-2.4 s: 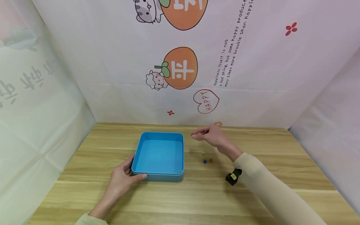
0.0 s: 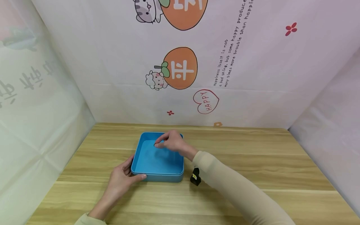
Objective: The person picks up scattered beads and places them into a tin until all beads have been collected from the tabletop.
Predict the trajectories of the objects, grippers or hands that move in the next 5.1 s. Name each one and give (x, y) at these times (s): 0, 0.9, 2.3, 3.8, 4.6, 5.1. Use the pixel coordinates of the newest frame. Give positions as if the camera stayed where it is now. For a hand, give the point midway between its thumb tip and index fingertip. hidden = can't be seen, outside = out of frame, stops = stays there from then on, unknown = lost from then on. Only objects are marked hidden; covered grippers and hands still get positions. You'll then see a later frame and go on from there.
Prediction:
dark red bead: (155, 144) (175, 171) stops
right hand: (159, 145) (181, 138) (217, 156) (216, 158) stops

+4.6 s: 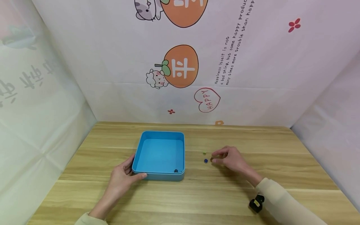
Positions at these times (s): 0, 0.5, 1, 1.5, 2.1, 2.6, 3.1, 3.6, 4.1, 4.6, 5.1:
amber bead: (212, 159) (212, 160) (212, 160) (212, 159) (213, 157) (213, 155) (210, 150) (205, 146) (196, 141) (187, 137) (177, 135)
right hand: (216, 159) (216, 159) (216, 160) (216, 160) (217, 158) (217, 155) (214, 151) (209, 147) (201, 142) (190, 138) (180, 137)

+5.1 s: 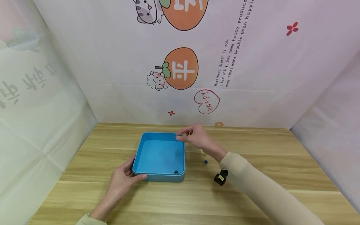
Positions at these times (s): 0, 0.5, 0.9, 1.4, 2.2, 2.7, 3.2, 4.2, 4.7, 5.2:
amber bead: (177, 136) (167, 137) (162, 139) (157, 141) (154, 145) (178, 169) stops
right hand: (180, 138) (171, 138) (166, 140) (162, 142) (159, 146) (161, 142) (188, 136) (214, 151) (213, 154) (214, 155)

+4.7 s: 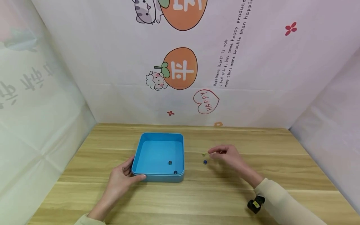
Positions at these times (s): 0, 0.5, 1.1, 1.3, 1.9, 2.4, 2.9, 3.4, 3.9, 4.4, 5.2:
right hand: (213, 154) (213, 155) (211, 157) (211, 158) (210, 159) (209, 160) (209, 162) (208, 163) (209, 163) (210, 162) (210, 159)

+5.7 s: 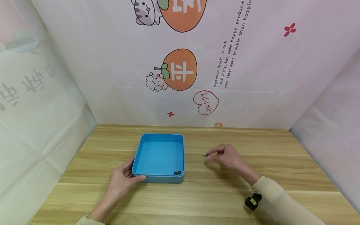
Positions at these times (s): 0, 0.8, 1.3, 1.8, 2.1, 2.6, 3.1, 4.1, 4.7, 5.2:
blue bead: (206, 155) (203, 150) (198, 146) (192, 143) (187, 141) (177, 138) (167, 140) (157, 144) (159, 155) (159, 155)
right hand: (211, 157) (207, 151) (202, 148) (196, 145) (191, 143) (180, 140) (171, 142) (161, 145) (160, 144) (171, 141)

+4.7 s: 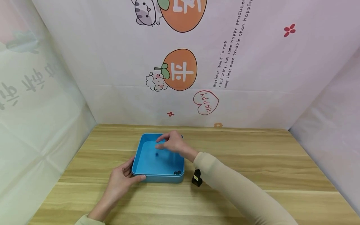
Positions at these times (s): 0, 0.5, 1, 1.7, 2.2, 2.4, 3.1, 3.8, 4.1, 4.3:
right hand: (160, 144) (171, 140) (190, 145) (203, 151) (208, 152) (210, 152) (213, 150) (212, 150) stops

